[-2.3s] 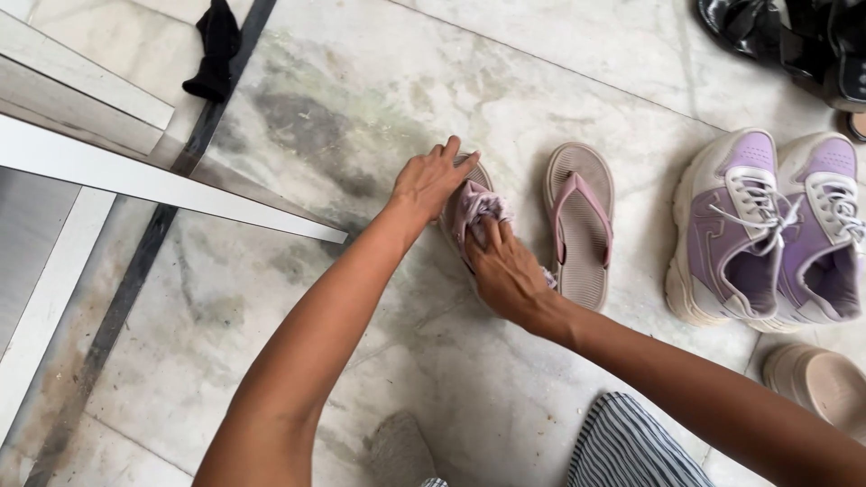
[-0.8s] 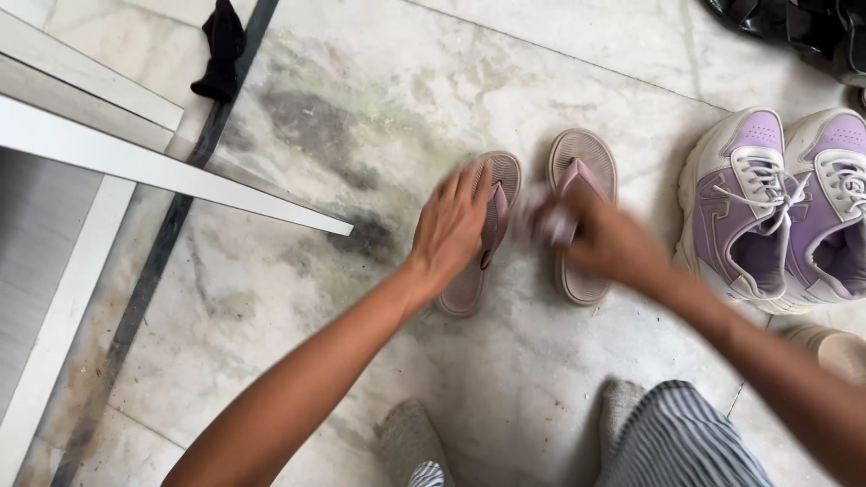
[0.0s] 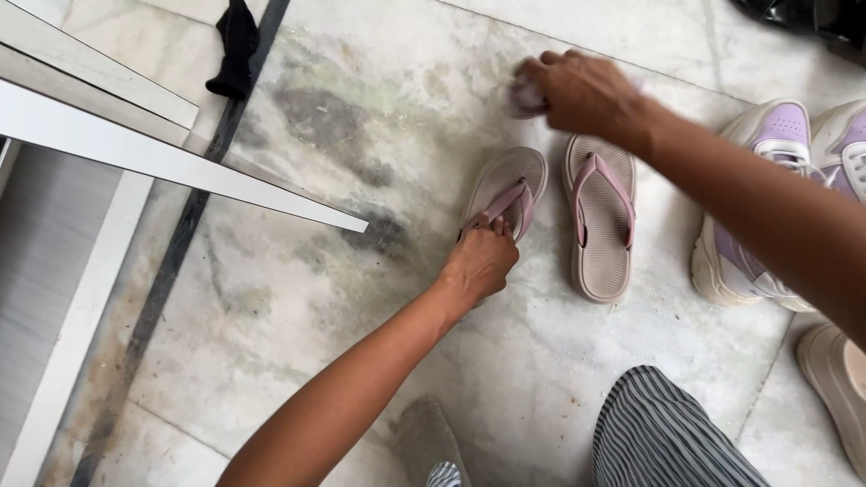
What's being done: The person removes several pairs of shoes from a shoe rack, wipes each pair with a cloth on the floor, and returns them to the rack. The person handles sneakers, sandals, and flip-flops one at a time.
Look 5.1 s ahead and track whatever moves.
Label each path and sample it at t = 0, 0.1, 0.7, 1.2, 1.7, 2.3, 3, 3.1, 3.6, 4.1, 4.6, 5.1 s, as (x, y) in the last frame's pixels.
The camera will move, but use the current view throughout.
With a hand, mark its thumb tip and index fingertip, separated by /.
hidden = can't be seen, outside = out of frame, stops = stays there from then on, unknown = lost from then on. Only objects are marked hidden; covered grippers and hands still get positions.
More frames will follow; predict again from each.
pink flip-flop: (502, 210) (497, 209) (489, 198) (488, 203) (478, 195) (483, 191) (492, 219) (485, 221) (476, 222) (394, 330) (143, 351) outside
pink flip-flop: (601, 216) (601, 216) (601, 216) (601, 216) (601, 216) (568, 219) (571, 235) (561, 230) (539, 240) (452, 344) (202, 335) (28, 353)
purple floral cloth: (530, 95) (485, 118) (518, 131) (522, 260) (558, 61) stops
left hand: (489, 257)/(501, 227) (489, 257)/(497, 239) (495, 252)/(490, 192) (499, 253)/(483, 197) (511, 237)/(488, 225) (499, 199)/(483, 169) (519, 239)/(503, 233) (518, 236)/(502, 234) (516, 239)/(497, 234) (432, 309)/(420, 321) (175, 341)/(179, 338) outside
right hand: (547, 112)/(523, 90) (519, 139)/(492, 115) (535, 170)/(503, 142) (563, 257)/(533, 255) (614, 234)/(640, 186) (599, 211)/(590, 164) (587, 248)/(572, 199) (581, 257)/(568, 206) (556, 248)/(557, 219) (427, 316)/(389, 287) (283, 221)/(263, 171) (259, 176)/(267, 124)

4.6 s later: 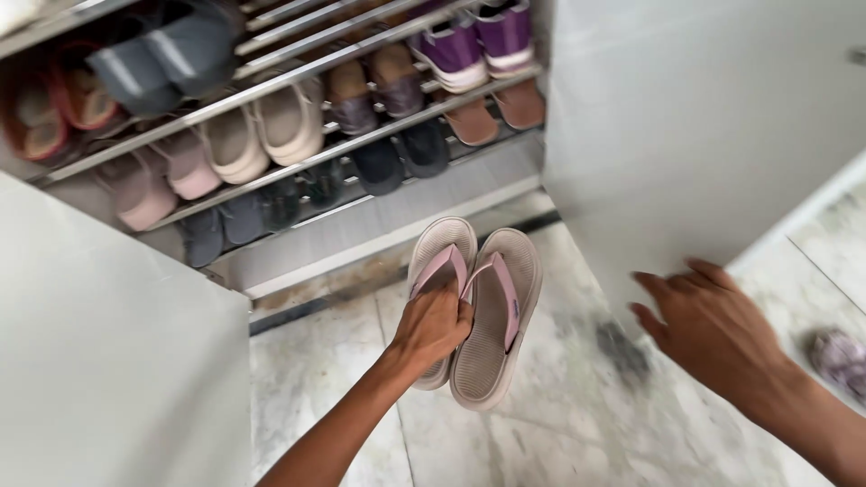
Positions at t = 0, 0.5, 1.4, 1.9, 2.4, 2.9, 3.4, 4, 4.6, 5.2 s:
pink flip-flop: (438, 291) (404, 209) (276, 52) (293, 34) hidden hidden hidden hidden hidden hidden
pink flip-flop: (494, 318) (455, 248) (351, 43) (351, 13) hidden hidden hidden hidden hidden hidden
purple floral cloth: (839, 360) (839, 360) (839, 360) (839, 360) (839, 360) (839, 360) outside (758, 333) (770, 262) (770, 262)
lilac and white sneaker: outside outside outside outside outside outside outside outside outside (793, 452)
glossy black sandal: outside outside outside outside outside outside outside outside (771, 303) (740, 292)
glossy black sandal: outside outside outside outside outside outside outside outside (815, 368) (818, 339)
left hand: (464, 303)/(456, 303) (421, 225)/(411, 216) (397, 73)/(342, 47) (384, 50)/(339, 26) (780, 271)/(825, 186) outside (851, 404)/(856, 403) (716, 358)/(712, 361) (726, 426)/(778, 374) (718, 396)/(743, 335)
right hand: (637, 312)/(640, 277) (630, 277)/(646, 255) (615, 294)/(615, 274) (623, 301)/(621, 277) (689, 331)/(674, 288) outside outside outside outside outside

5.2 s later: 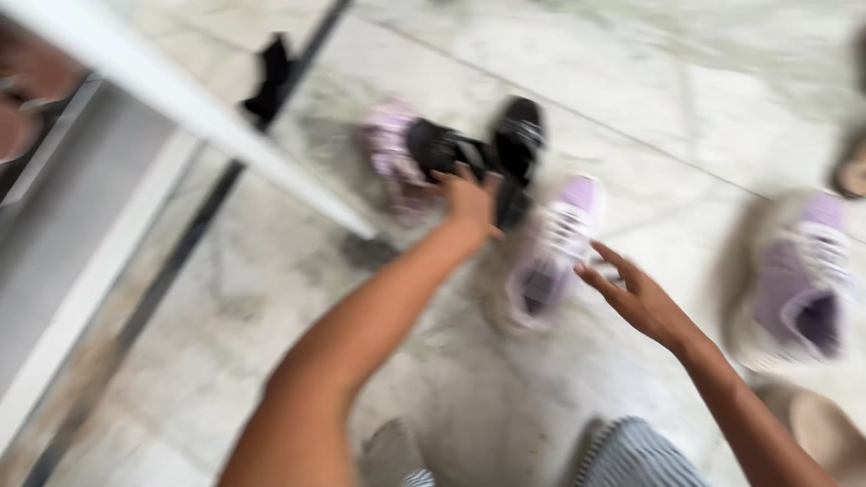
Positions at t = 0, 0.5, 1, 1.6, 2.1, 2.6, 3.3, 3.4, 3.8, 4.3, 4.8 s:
purple floral cloth: (396, 157) (396, 157) (395, 162) (468, 11) (822, 228) (717, 192) (719, 277) (726, 308) (727, 306) (725, 258) (649, 337)
lilac and white sneaker: (553, 254) (532, 255) (543, 259) stops
lilac and white sneaker: (798, 281) (786, 290) (619, 290) (614, 288) (614, 288) (611, 294) (615, 301) (614, 307) (624, 315) (604, 298) (613, 298)
glossy black sandal: (449, 153) (461, 174) stops
left hand: (497, 241)/(489, 174) (487, 276)/(479, 245) (419, 173)/(402, 162) (524, 22)/(494, 26) (666, 278)/(639, 298) (628, 344)/(608, 317) (622, 355)/(619, 331) (617, 352)/(616, 333) (611, 320)/(616, 330) (579, 256)/(594, 290) (581, 269)/(588, 290)
right hand: (593, 278)/(602, 252) (734, 311)/(820, 291) (578, 305)/(630, 259) (664, 214)/(727, 152) (778, 215)/(803, 198) (665, 214)/(679, 174) (660, 316)/(673, 261) (647, 361)/(662, 302) (684, 339)/(703, 301) (685, 277)/(692, 252) (589, 402)/(581, 364)

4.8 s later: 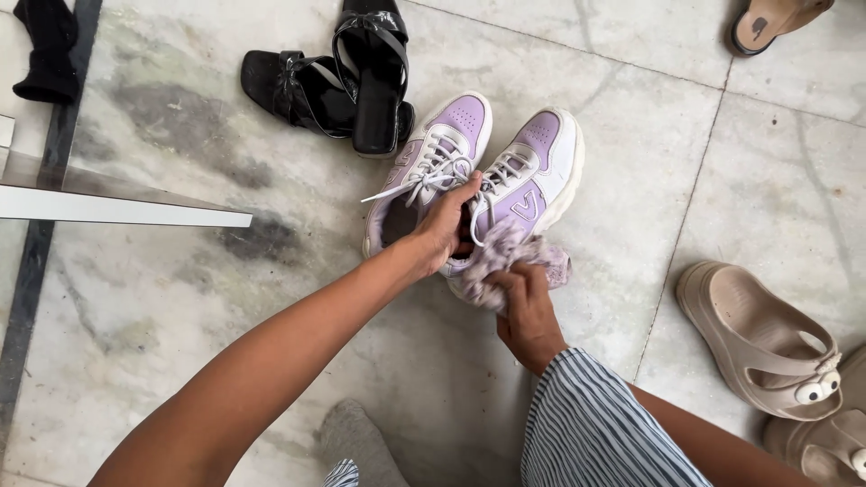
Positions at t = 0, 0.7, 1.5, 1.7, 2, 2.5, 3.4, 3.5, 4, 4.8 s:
purple floral cloth: (511, 262) (540, 232) (565, 222) (471, 226) (441, 224) (544, 173) (571, 220) (537, 229) (557, 241) (452, 231)
lilac and white sneaker: (429, 173) (429, 173) (429, 173) (429, 173) (429, 173) (429, 173) (429, 173) (424, 172) (419, 178) (434, 146)
lilac and white sneaker: (521, 196) (516, 205) (538, 259) (540, 270) (540, 274) (544, 264) (616, 125) stops
left hand: (478, 173)/(494, 193) (487, 190)/(491, 211) (536, 294)/(521, 288) (526, 303)/(515, 292) (524, 301)/(512, 295) (531, 299)/(516, 293) (426, 130)/(435, 122) (378, 166)/(397, 172) (389, 187)/(402, 183) (379, 159)/(392, 156)
right hand: (508, 308)/(491, 276) (558, 256)/(551, 249) (554, 233)/(553, 207) (464, 245)/(452, 218) (437, 248)/(404, 226) (534, 193)/(532, 170) (569, 222)/(580, 164) (532, 229)/(542, 170) (549, 234)/(551, 234) (448, 232)/(461, 193)

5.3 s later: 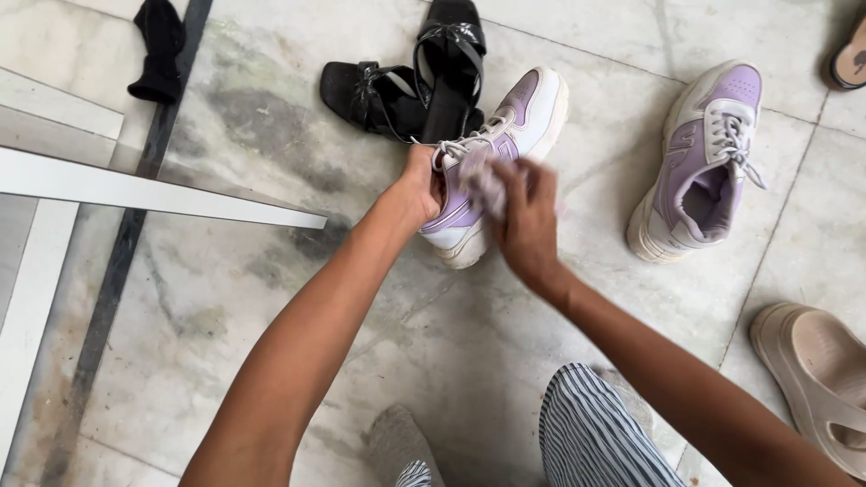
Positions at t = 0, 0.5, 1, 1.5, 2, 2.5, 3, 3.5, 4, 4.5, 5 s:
purple floral cloth: (484, 181) (477, 241) (568, 139) (546, 166) (393, 197) (536, 240) (661, 305) (621, 310) stops
lilac and white sneaker: (494, 165) (495, 158) (490, 174) (487, 201) (500, 245) (513, 258) (568, 201) (614, 103) (621, 108) (611, 97) outside
lilac and white sneaker: (701, 162) (701, 162) (701, 162) (701, 162) (701, 162) (701, 162) (701, 162) (701, 162) (723, 125) (700, 109) outside
left hand: (448, 141)/(470, 149) (451, 152)/(477, 159) (453, 155)/(478, 156) (470, 210)/(471, 206) (458, 252)/(455, 242) (481, 256)/(478, 234) (489, 173)/(495, 192) (611, 90)/(616, 93) (586, 175)/(600, 170) (599, 152)/(614, 133) (613, 97)/(631, 94)
right hand: (492, 205)/(499, 164) (467, 271)/(436, 270) (554, 175)/(559, 119) (566, 178)/(571, 144) (431, 210)/(391, 200) (563, 265)/(525, 237) (673, 297)/(675, 266) (644, 290)/(652, 255) (699, 171)/(709, 148) (663, 184)/(659, 164) (797, 116)/(808, 76)

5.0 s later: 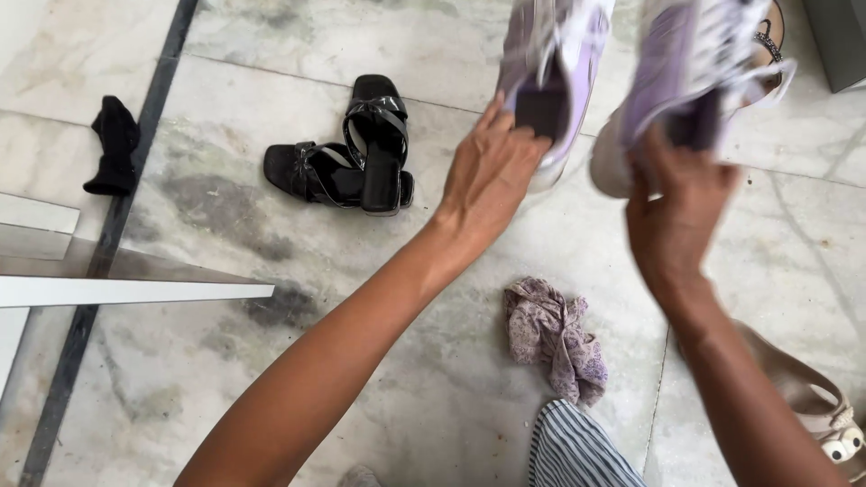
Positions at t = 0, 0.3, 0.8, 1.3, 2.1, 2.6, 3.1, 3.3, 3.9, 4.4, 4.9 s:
lilac and white sneaker: (548, 81) (510, 169) (487, 193) (412, 324) outside hidden outside outside outside outside outside
lilac and white sneaker: (681, 88) (579, 166) (557, 203) (494, 322) (33, 419) outside outside outside outside outside outside
left hand: (513, 166)/(527, 163) (508, 237)/(510, 230) (526, 292)/(532, 236) (486, 343)/(461, 299) outside outside outside outside outside outside outside
right hand: (643, 170)/(641, 142) (557, 230)/(561, 206) (536, 283)/(542, 243) (431, 293)/(407, 251) outside outside outside outside outside outside outside

